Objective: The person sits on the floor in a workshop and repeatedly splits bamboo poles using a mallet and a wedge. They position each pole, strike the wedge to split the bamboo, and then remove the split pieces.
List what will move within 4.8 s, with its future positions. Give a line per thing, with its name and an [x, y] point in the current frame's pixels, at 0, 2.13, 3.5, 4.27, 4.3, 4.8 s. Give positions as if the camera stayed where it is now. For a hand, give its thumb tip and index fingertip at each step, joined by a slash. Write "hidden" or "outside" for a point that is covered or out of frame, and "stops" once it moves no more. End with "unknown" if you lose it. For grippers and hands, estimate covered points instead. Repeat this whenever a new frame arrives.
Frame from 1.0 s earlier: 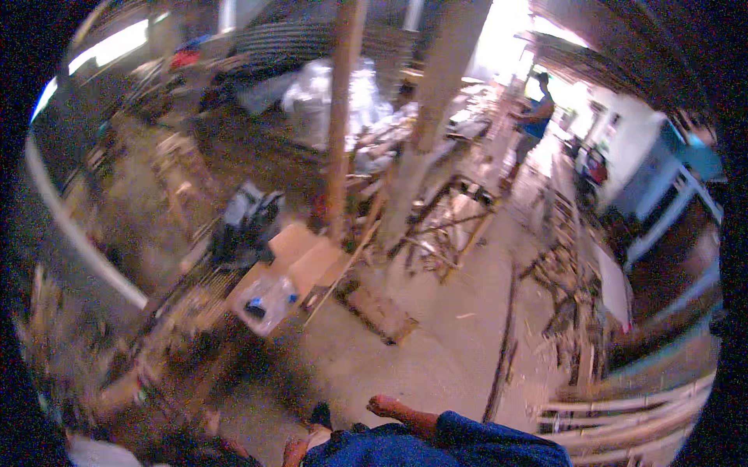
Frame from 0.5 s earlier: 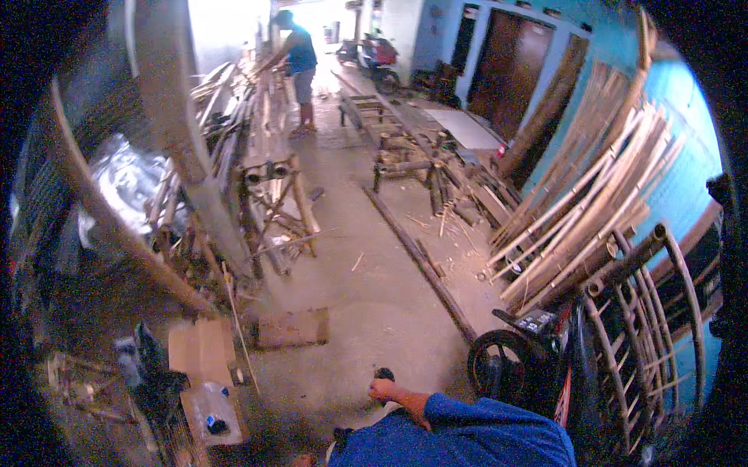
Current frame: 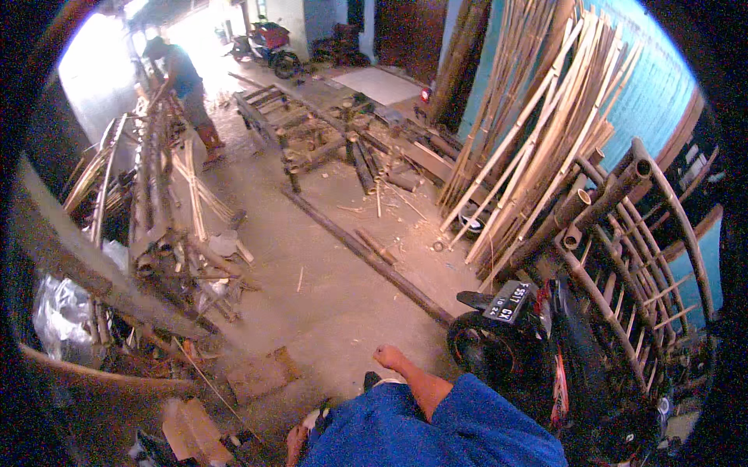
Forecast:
left hand: [305, 424]/[301, 429] [365, 186]/[367, 194] [358, 124]/[362, 127] [347, 120]/[346, 126] [346, 118]/[346, 123] [350, 118]/[352, 123]
right hand: [371, 354]/[377, 355] [442, 179]/[443, 184] [438, 140]/[439, 144] [418, 129]/[420, 131] [417, 127]/[419, 129] [393, 99]/[395, 101]

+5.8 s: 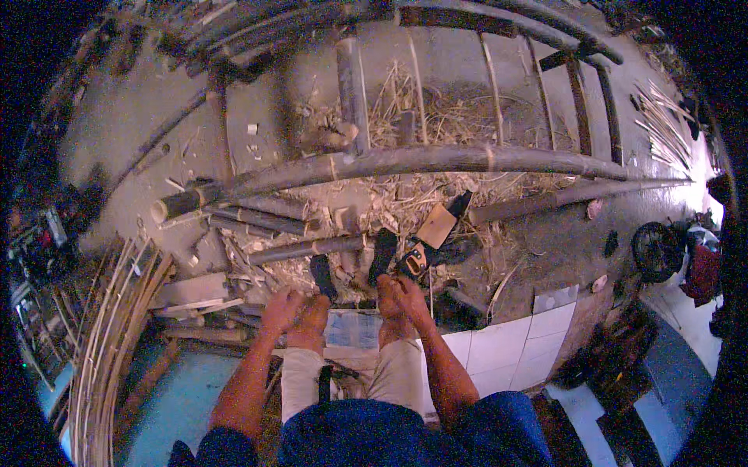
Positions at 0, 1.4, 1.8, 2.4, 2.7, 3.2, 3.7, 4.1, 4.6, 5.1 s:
knife: hidden hidden hidden [370, 263] [364, 257] [355, 261] [368, 247] [365, 242] [373, 260] [382, 250]
left hand: [300, 295]/[293, 291] [332, 232]/[329, 217] [351, 243]/[340, 225] [351, 240]/[343, 223] [348, 238]/[339, 220] [344, 240]/[336, 221] [354, 236]/[336, 222] [356, 236]/[334, 222] [333, 248]/[324, 228] [335, 243]/[325, 225]
right hand: [393, 288]/[395, 279] [370, 186]/[373, 182] [367, 241]/[370, 242] [370, 264]/[375, 257] [373, 263]/[375, 258] [362, 267]/[365, 264] [365, 254]/[372, 253] [363, 249]/[370, 250] [365, 266]/[372, 264] [377, 261]/[389, 252]

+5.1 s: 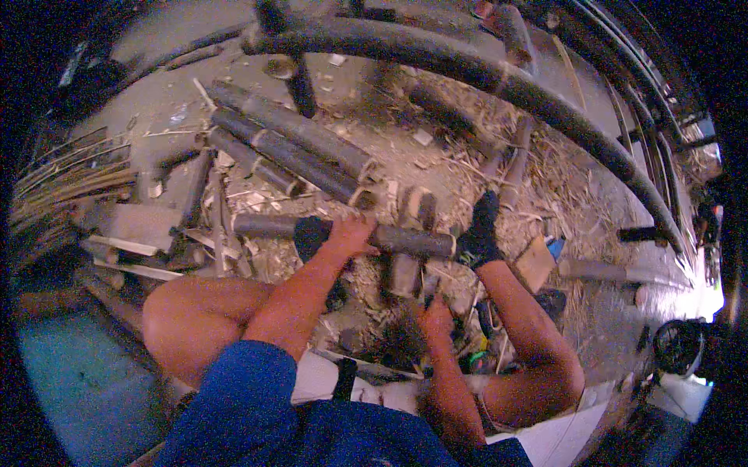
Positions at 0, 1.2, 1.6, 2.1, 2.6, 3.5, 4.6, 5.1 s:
short bamboo tube: [255, 161] [255, 161] [250, 160] [249, 156] [257, 120] [419, 162] [444, 174] [438, 169]
knife: [430, 292] [426, 291] [432, 292] [431, 292] [448, 274] [418, 292] [408, 265] [417, 267]
left hand: [373, 252]/[369, 220] [384, 245]/[368, 221] [306, 179]/[278, 179] [285, 161]/[287, 165] [298, 137]/[287, 136] [448, 202]/[421, 178] [460, 217]/[443, 181] [453, 209]/[438, 178]
right hand: [418, 306]/[437, 298] [414, 302]/[430, 296] [415, 303]/[430, 294] [417, 308]/[433, 288] [435, 284]/[435, 279] [415, 307]/[417, 315] [401, 281]/[409, 273] [402, 283]/[409, 278]

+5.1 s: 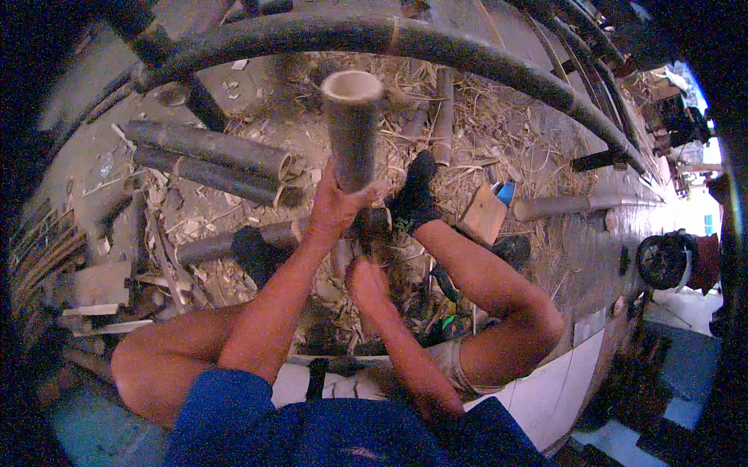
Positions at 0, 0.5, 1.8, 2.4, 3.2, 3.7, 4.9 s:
short bamboo tube: [353, 146] [194, 207] [197, 213] stops
knife: [363, 248] [361, 283] hidden hidden hidden hidden hidden
thick wooden club mallet: [358, 86] [358, 86] [360, 91] [378, 146] [389, 212] [437, 199] [517, 182]
wooden-handled chisel: hidden hidden [94, 263] [143, 332] [176, 219] [229, 127] [250, 114]
bamboo cup: hidden hidden hidden [233, 347] [233, 250] [247, 159] [317, 132]
left hand: [376, 184]/[354, 156] [221, 180]/[202, 184] [107, 262]/[106, 264] [159, 339]/[146, 331] [195, 347]/[179, 331] [223, 157]/[219, 134] [268, 106]/[246, 114]
right hand: [353, 268]/[359, 261] [358, 298]/[371, 282] [390, 111]/[398, 101] [413, 174]/[414, 168] [397, 241]/[389, 242] [436, 244]/[420, 234] [472, 265]/[490, 247]

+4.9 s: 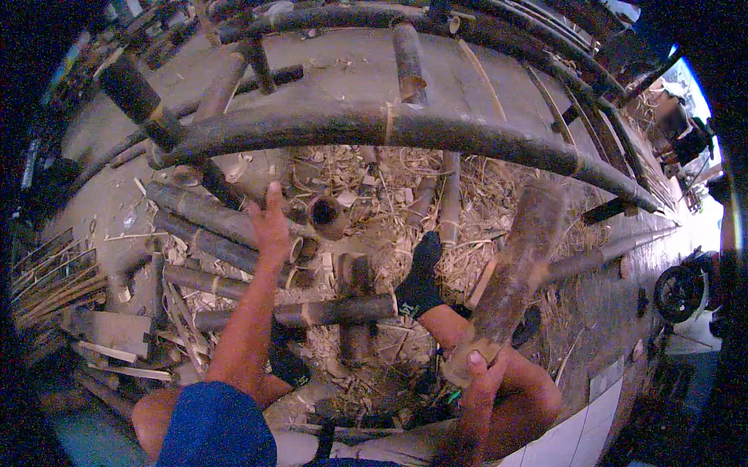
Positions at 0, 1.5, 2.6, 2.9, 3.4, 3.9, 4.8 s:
thick wooden club mallet: [512, 278] [529, 345] [614, 310] [484, 331] [523, 317] [563, 317] [540, 316]
wooden-handled chisel: [262, 196] [450, 307] [436, 291] [432, 290] [429, 290] [424, 294] [415, 277]
left hand: [278, 190]/[259, 194] [448, 321]/[438, 299] [433, 309]/[422, 289] [430, 305]/[419, 285] [425, 314]/[416, 298] [421, 308]/[411, 293] [412, 282]/[396, 276]
right hand: [472, 351]/[494, 328] [476, 421]/[508, 384] [534, 362]/[573, 330] [466, 393]/[501, 355] [501, 378]/[530, 345] [541, 362]/[565, 339] [508, 386]/[526, 368]

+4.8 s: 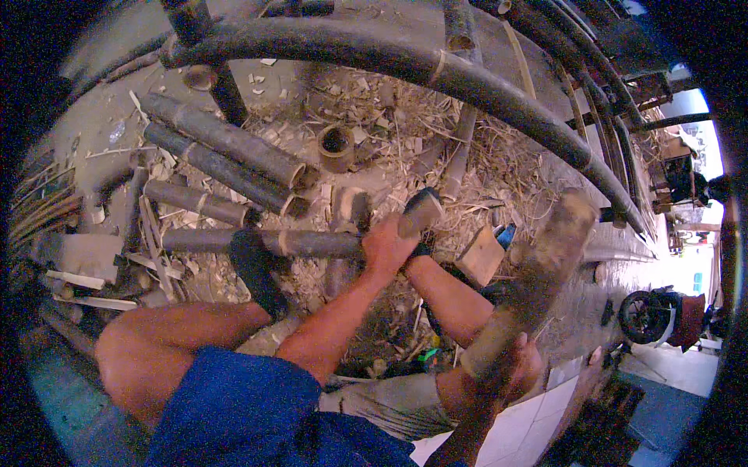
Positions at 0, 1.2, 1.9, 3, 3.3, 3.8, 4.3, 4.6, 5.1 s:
thick wooden club mallet: [535, 280] [496, 229] [421, 249] hidden [265, 190] [179, 111] [251, 203] [107, 90] [338, 136]
wooden-handled chisel: [415, 219] [255, 195] [282, 216] [294, 219] [296, 220] [299, 218] [301, 226] [296, 224] [295, 221]
left hand: [412, 224]/[396, 215] [276, 185]/[283, 191] [301, 210]/[302, 216] [316, 220]/[298, 208] [321, 219]/[300, 204] [323, 216]/[307, 204] [323, 221]/[317, 215] [322, 225]/[300, 210] [322, 221]/[317, 217]
right hand: [498, 342]/[514, 328] [425, 321]/[461, 290] [396, 336]/[443, 296] [142, 193]/[101, 54] [339, 249]/[329, 167] [267, 243]/[292, 110] [337, 226]/[280, 158] [246, 208]/[168, 126] [398, 272]/[439, 168]

